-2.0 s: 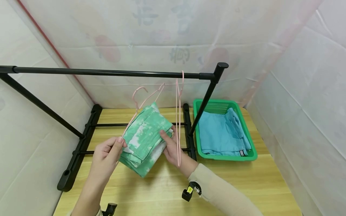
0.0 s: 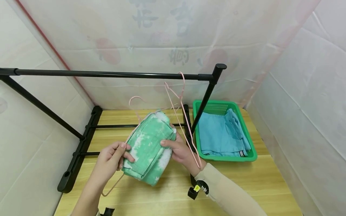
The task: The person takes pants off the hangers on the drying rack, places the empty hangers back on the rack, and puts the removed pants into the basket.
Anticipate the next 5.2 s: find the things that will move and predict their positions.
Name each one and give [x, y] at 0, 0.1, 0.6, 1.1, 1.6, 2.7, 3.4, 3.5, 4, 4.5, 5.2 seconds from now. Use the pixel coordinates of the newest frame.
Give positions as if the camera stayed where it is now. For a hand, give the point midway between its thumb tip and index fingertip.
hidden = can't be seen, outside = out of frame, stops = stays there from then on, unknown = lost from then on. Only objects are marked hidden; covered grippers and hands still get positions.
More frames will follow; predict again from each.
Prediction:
green and white tie-dye pants: [150, 148] [150, 148] [149, 145] [151, 142] [151, 141] [151, 139] [152, 138] [153, 138] [155, 138] [156, 140] [158, 141]
pink wire hanger: [138, 125] [137, 125] [127, 121] [123, 118] [119, 118] stops
left hand: [129, 148] [127, 148] [121, 144] [118, 142] [115, 140] [111, 138] [110, 136] stops
right hand: [163, 134] [163, 135] [164, 136] [166, 140] [168, 141] [171, 145] [175, 146] [175, 146] [180, 146] [184, 147] [188, 148]

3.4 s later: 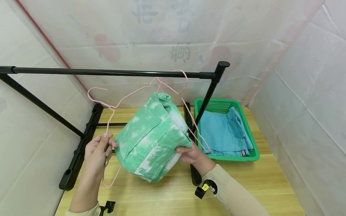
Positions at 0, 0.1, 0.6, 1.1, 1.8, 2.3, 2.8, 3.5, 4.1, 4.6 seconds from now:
green and white tie-dye pants: [153, 138] [153, 138] [156, 138] [157, 140] [159, 141] [162, 141] [165, 139] [181, 152] [195, 161] [220, 161]
pink wire hanger: [116, 116] [116, 116] [116, 116] [116, 116] [118, 116] [119, 115] [120, 116] [118, 115] [114, 110] [116, 104]
left hand: [110, 136] [110, 135] [110, 134] [109, 134] [109, 135] [110, 134] [110, 133] [105, 132] [101, 127] [104, 120]
right hand: [176, 146] [176, 146] [182, 146] [185, 148] [189, 149] [194, 148] [197, 148] [199, 147] [210, 152] [243, 154]

